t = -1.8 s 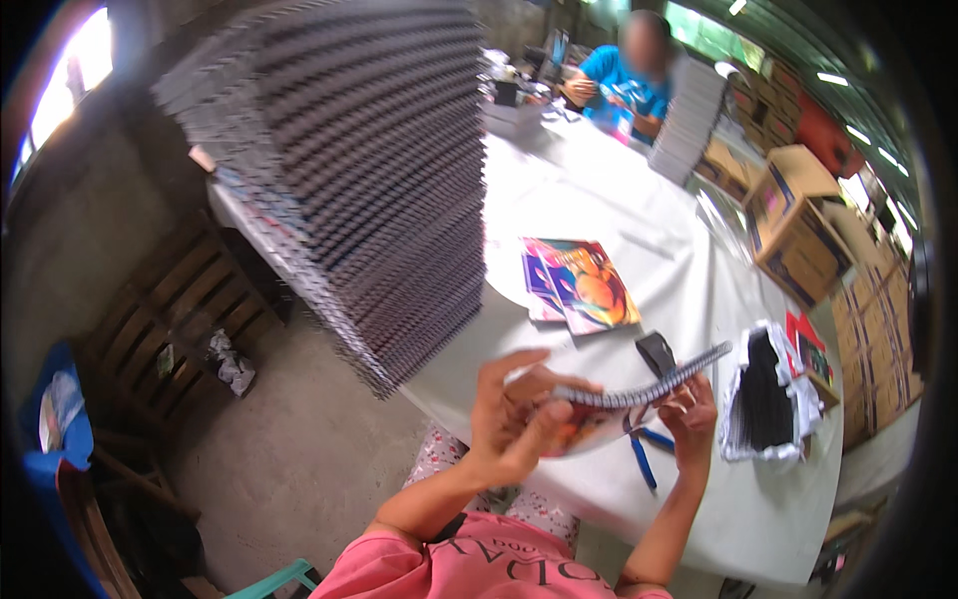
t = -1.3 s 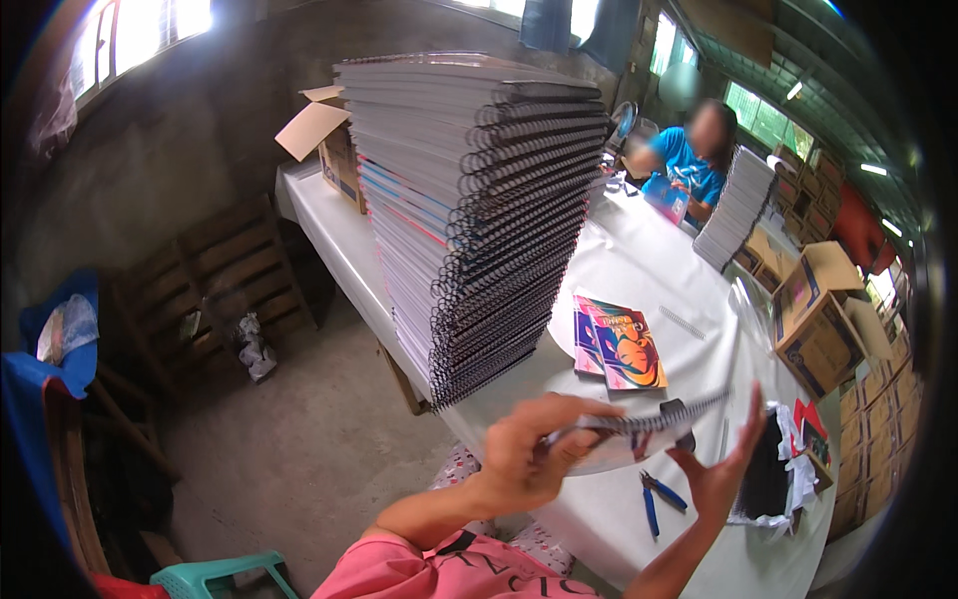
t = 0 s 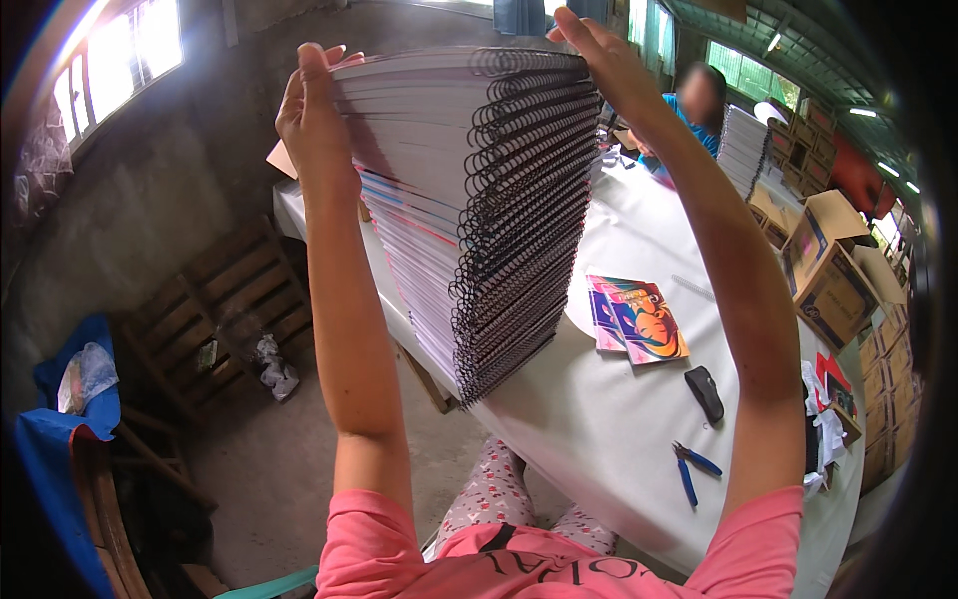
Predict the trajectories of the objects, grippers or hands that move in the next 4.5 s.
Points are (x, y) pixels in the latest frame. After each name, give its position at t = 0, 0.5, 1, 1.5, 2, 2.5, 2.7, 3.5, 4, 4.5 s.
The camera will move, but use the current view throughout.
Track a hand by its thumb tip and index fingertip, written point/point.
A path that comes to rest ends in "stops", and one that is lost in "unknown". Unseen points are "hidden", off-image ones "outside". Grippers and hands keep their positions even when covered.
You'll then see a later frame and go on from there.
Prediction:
colorful cartoon-cover notebook: (648, 322) (648, 322) (648, 322) (653, 328) (620, 425) (603, 433) (590, 455) (596, 433) (608, 431) (606, 435)
black spiral binding coil: (750, 421) (750, 421) (750, 421) (750, 421) (750, 421) (750, 421) (750, 421) (716, 412) (705, 460) (712, 447)
left hand: (301, 51)/(346, 55) (307, 47)/(348, 55) (234, 114)/(260, 98) (482, 504)/(481, 455) (590, 401)/(582, 377) (591, 440)/(575, 393) (630, 421)/(613, 380) (664, 444)/(668, 421) (672, 446)/(667, 426) (669, 447)/(654, 428)
right hand: (555, 25)/(553, 39) (560, 30)/(546, 47) (633, 119)/(627, 111) (667, 339)/(688, 330) (682, 431)/(704, 416) (641, 462)/(652, 441) (633, 468)/(644, 450) (727, 426)/(726, 401) (706, 456)/(697, 456) (722, 415)/(706, 411)

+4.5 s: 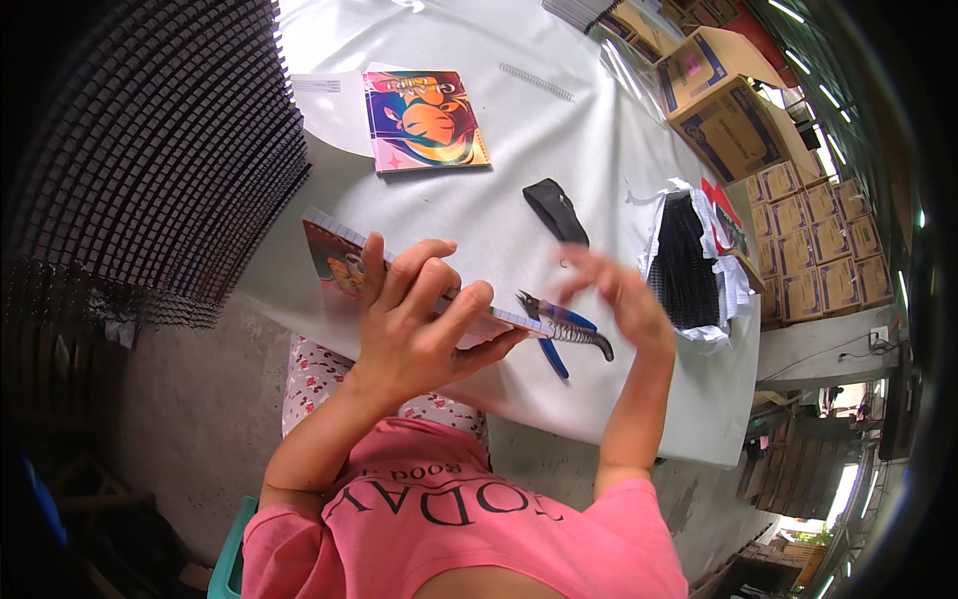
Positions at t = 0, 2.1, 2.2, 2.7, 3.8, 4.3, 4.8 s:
colorful cartoon-cover notebook: (419, 292) (456, 313) (454, 308) (448, 303) (447, 268) (450, 215) (464, 218)
blue-handled cutting pliers: (549, 326) (549, 326) (549, 326) (549, 326) (549, 326) (516, 333) (439, 340)
black rubber pad: (555, 211) (445, 255) (512, 322) (448, 287) (590, 260) stops
black spiral binding coil: (581, 332) (516, 322) (506, 295) (527, 316) (463, 225) (457, 192) (475, 202)
left hand: (509, 325)/(475, 302) (463, 307)/(392, 256) (463, 299)/(383, 247) (443, 283)/(360, 191) (392, 229)/(387, 220) (412, 249)/(399, 217) (402, 261)/(405, 237)
right hand: (591, 266)/(564, 256) (498, 253)/(497, 251) (544, 305)/(537, 294) (477, 268)/(459, 258) (590, 278)/(607, 243) (493, 354)/(502, 303) (474, 350)/(432, 314)

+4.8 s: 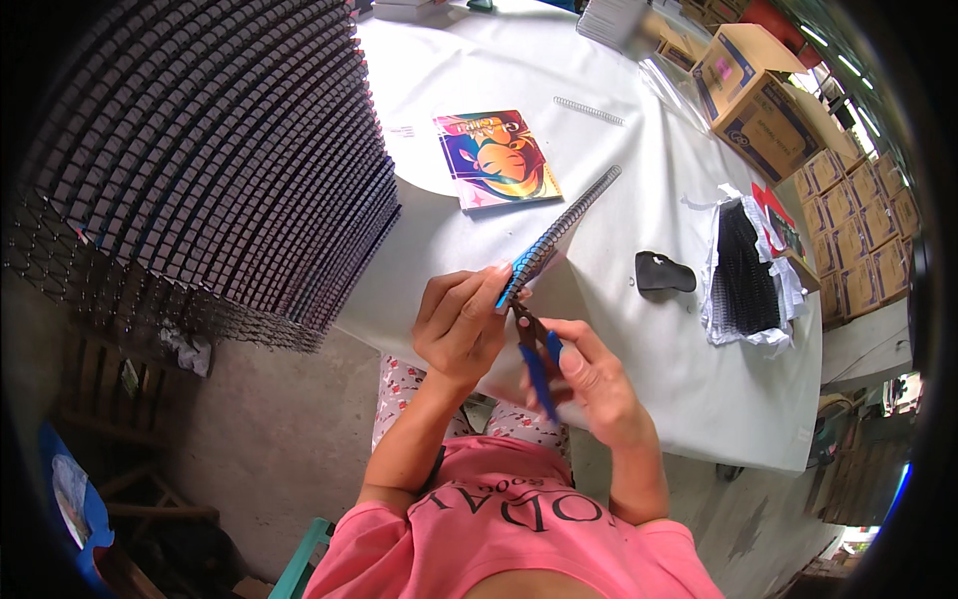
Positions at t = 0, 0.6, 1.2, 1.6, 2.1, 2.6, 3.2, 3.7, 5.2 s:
colorful cartoon-cover notebook: (551, 247) (584, 282) (658, 207) hidden hidden hidden hidden hidden hidden
colorful cartoon-cover notebook: (495, 157) (495, 157) (495, 157) (495, 157) (495, 157) (495, 157) (495, 157) (517, 162) (497, 310)
blue-handled cutting pliers: (536, 352) (624, 345) stops
black spiral binding coil: (558, 232) (581, 216) (650, 108) hidden hidden hidden hidden hidden hidden
left hand: (499, 287)/(503, 266) (457, 269)/(396, 214) (283, 520)/(170, 527) unknown
right hand: (567, 357)/(528, 331) (639, 327)/(672, 276) (746, 196)/(737, 163) unknown

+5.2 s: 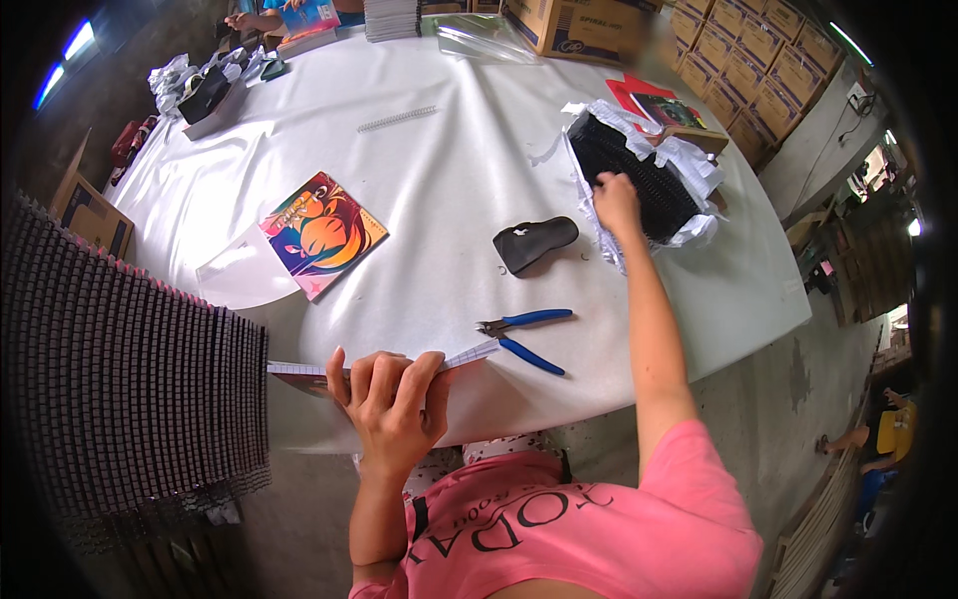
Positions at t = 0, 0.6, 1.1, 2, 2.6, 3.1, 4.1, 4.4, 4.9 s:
colorful cartoon-cover notebook: (386, 373) (396, 364) (401, 361) (407, 366) (404, 360) (402, 359) (453, 343) (447, 349) (447, 354)
black rubber pad: (534, 244) (534, 244) (534, 244) (534, 244) (523, 221) (536, 351) (448, 276) (484, 319) (387, 331)
black spiral binding coil: hidden (538, 272) (538, 288) (547, 372) (538, 357) (564, 379) (466, 344) (467, 363) (437, 358)
left hand: (437, 370)/(435, 363) (445, 365)/(449, 340) (459, 362)/(449, 349) (463, 376)/(423, 368) (471, 365)/(419, 373) (473, 366)/(414, 377) (417, 370)/(344, 368) (409, 367)/(331, 353) (400, 375)/(307, 357)
right hand: (600, 187)/(601, 179) (516, 304)/(495, 282) (522, 337)/(502, 325) (561, 241)/(519, 225) (551, 236)/(527, 215) (521, 354)/(507, 353) (431, 290)/(415, 287) (420, 329)/(396, 330) (384, 320)/(354, 330)

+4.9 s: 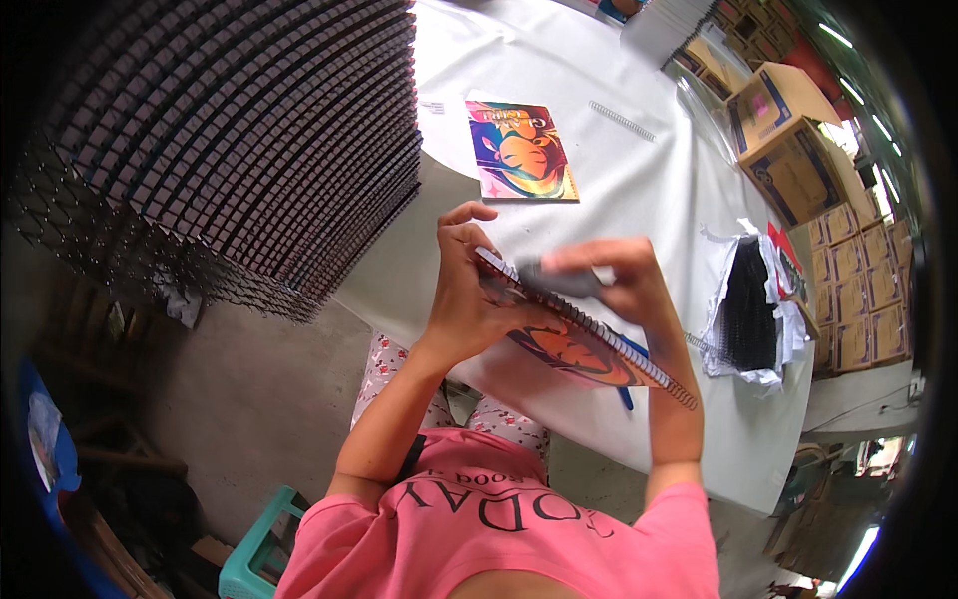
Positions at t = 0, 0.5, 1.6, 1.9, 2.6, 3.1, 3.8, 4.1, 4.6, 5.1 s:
colorful cartoon-cover notebook: (569, 332) (565, 335) (567, 255) (565, 284) hidden hidden hidden hidden hidden hidden
colorful cartoon-cover notebook: (519, 151) (519, 151) (519, 151) (519, 151) (519, 151) (519, 151) (519, 151) (519, 151) (519, 151) (508, 131)
blue-handled cutting pliers: (627, 377) (627, 377) (563, 355) (593, 364) (602, 366) stops
black rubber pad: (560, 279) (592, 233) stops
black spiral binding coil: (606, 332) (582, 319) (582, 244) (575, 223) hidden hidden hidden hidden hidden hidden
left hand: (559, 322)/(485, 243) (510, 282)/(472, 274) (506, 276)/(490, 230) (485, 250)/(448, 196) unknown
right hand: (579, 270)/(559, 257) (624, 276)/(626, 237) (554, 373)/(563, 329) (577, 378)/(605, 342) unknown

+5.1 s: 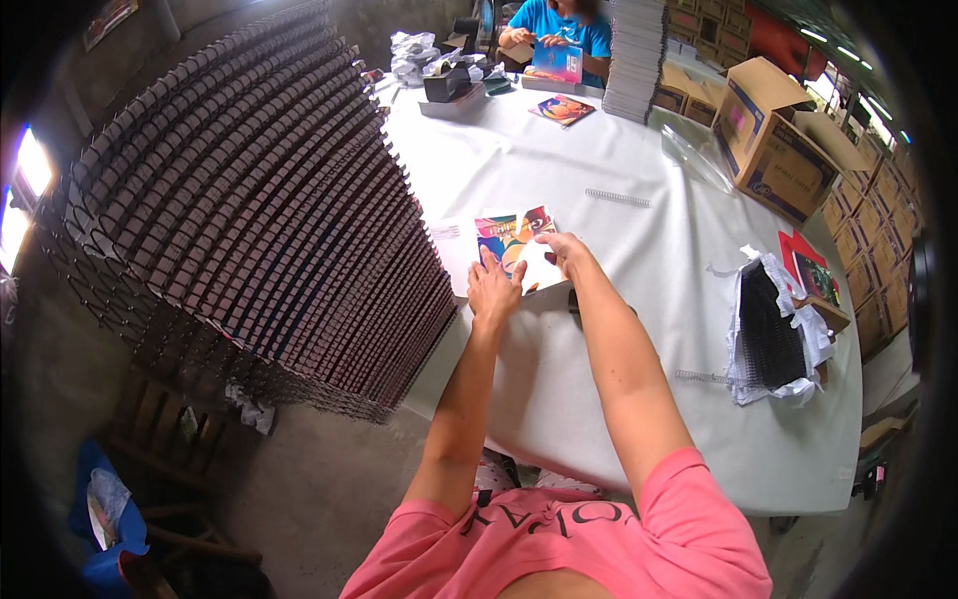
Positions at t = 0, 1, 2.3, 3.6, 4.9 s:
colorful cartoon-cover notebook: (518, 240) (565, 234) (551, 417) (561, 396) (540, 390)
black spiral binding coil: (700, 376) (700, 376) (700, 376) (745, 340) (683, 399)
white-backed booklet: (542, 271) (505, 198) (580, 255) stops
left hand: (527, 263)/(481, 248) (536, 272)/(464, 240) (527, 424)/(498, 386) (596, 401)/(595, 379) (589, 387)/(600, 364)
right hand: (535, 239)/(536, 242) (601, 219)/(581, 190) (580, 432)/(597, 415) (749, 320)/(751, 302) (667, 406)/(667, 361)

